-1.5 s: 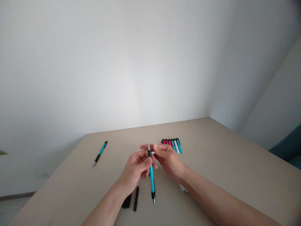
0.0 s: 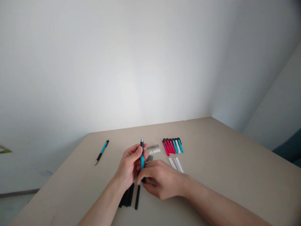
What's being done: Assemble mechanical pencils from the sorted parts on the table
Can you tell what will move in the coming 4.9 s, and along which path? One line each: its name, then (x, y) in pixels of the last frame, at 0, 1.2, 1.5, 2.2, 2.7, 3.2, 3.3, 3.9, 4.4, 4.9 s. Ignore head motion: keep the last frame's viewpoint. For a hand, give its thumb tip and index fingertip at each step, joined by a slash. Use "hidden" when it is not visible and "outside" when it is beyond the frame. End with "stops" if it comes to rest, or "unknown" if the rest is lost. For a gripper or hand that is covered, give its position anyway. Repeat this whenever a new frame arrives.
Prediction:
teal pencil with black grip: (142, 161) (143, 159) (143, 159) (141, 159) (141, 152) (145, 148) (132, 143) (118, 149) (112, 148) (113, 147)
left hand: (142, 147)/(146, 148) (143, 147)/(147, 148) (143, 147)/(147, 148) (140, 145)/(145, 146) (135, 144)/(137, 150) (145, 151)/(144, 147) (132, 143)/(132, 142) (116, 150)/(117, 149) (111, 149)/(111, 148) (109, 150)/(112, 150)
right hand: (148, 184)/(138, 186) (147, 183)/(139, 188) (147, 183)/(140, 189) (144, 189)/(138, 187) (156, 146)/(154, 142) (160, 147)/(159, 136) (160, 147)/(159, 136) (155, 155)/(152, 149) (154, 158)/(149, 155) (154, 163)/(148, 160)

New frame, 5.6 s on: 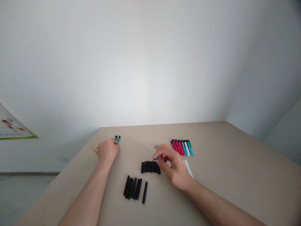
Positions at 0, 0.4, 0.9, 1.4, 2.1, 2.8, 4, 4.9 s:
right hand: (160, 162)/(154, 161) (160, 161)/(154, 161) (160, 162)/(155, 165) (160, 162)/(154, 165) (159, 162)/(155, 166) (159, 162)/(154, 166) (159, 162)/(155, 167) (167, 149)/(161, 150)

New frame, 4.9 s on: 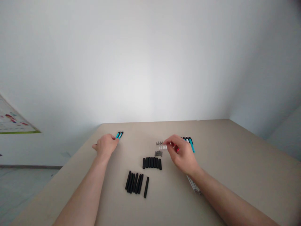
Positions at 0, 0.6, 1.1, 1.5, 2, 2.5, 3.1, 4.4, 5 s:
teal pencil with black grip: (118, 136) (117, 137) (117, 137) (116, 138) (115, 141) stops
teal pencil barrel with black clip: (192, 145) (191, 139) (190, 138) (186, 135) (181, 131) (152, 149) (150, 143) (151, 144) (154, 143)
left hand: (117, 140)/(115, 140) (117, 139)/(114, 135) (117, 139)/(115, 136) (129, 136)/(129, 131) (145, 144)/(148, 137) (151, 148)/(152, 151) (143, 143)/(146, 144) (145, 144)/(147, 145) (147, 143)/(148, 146)
right hand: (169, 145)/(164, 146) (191, 142)/(191, 134) (193, 143)/(192, 134) (196, 143)/(194, 135) (185, 137)/(179, 124) (159, 152)/(154, 141) (177, 150)/(174, 147) (167, 142)/(166, 144) (165, 142)/(163, 137)

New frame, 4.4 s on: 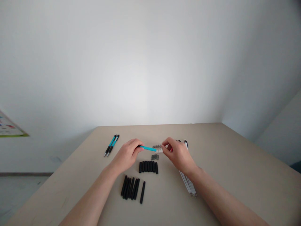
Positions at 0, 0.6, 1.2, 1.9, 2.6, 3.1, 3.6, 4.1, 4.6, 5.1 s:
thin white refill tube: hidden hidden hidden hidden (182, 177) (181, 177) (173, 177) (167, 148) (165, 149) (172, 146)
left hand: (141, 148)/(143, 149) (144, 147)/(145, 149) (145, 148)/(146, 152) (147, 152)/(147, 154) stops
right hand: (163, 146)/(162, 148) (162, 146)/(160, 140) (160, 147)/(159, 148) (161, 147)/(158, 146) (179, 160)/(178, 160) (178, 161)/(177, 160) (171, 162)/(172, 167) (168, 150)/(165, 150) (167, 145)/(163, 144) (163, 145)/(159, 151)

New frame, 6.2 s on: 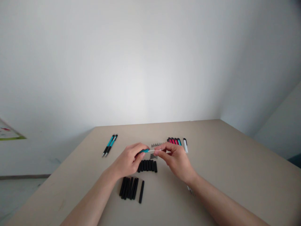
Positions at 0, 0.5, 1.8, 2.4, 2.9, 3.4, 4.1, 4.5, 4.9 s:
teal pencil barrel with black clip: (144, 151) hidden (139, 155) (141, 156) hidden hidden (138, 154) stops
small metal spring: hidden hidden (157, 150) (151, 154) (152, 153) (152, 153) hidden hidden hidden
left hand: (145, 154)/(150, 154) (148, 153)/(148, 160) (145, 153)/(144, 160) (148, 156)/(149, 159) (149, 155)/(152, 158) (150, 156)/(151, 160) (146, 152)/(150, 154) stops
right hand: (155, 151)/(154, 153) (156, 152)/(154, 154) (162, 150)/(159, 152) (156, 154)/(154, 155) (155, 154)/(152, 153) (154, 154)/(151, 152) (157, 169)/(155, 161) (154, 172)/(148, 173) (148, 189)/(144, 194)

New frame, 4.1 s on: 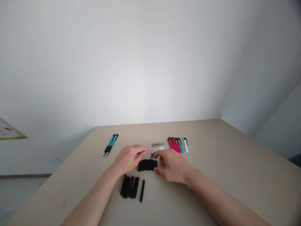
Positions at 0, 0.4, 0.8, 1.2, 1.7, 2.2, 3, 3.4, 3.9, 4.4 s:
long black plastic tube: (142, 191) (142, 191) (144, 193) (145, 192) (160, 146) (155, 149) (147, 153) stops
left hand: (147, 151)/(150, 153) (147, 151)/(149, 154) (147, 151)/(149, 154) (146, 151)/(148, 154) (145, 151)/(148, 153) (146, 152)/(148, 155) (149, 157)/(147, 155) (151, 157)/(147, 156) (148, 155)/(147, 161) (150, 161)/(150, 153)
right hand: (158, 168)/(155, 161) (154, 172)/(149, 172) (149, 188)/(145, 193) (151, 189)/(148, 190) (166, 148)/(163, 149) (161, 149)/(158, 149) (154, 153)/(151, 155) (152, 154)/(150, 155) (154, 154)/(152, 157) (156, 155)/(151, 155)

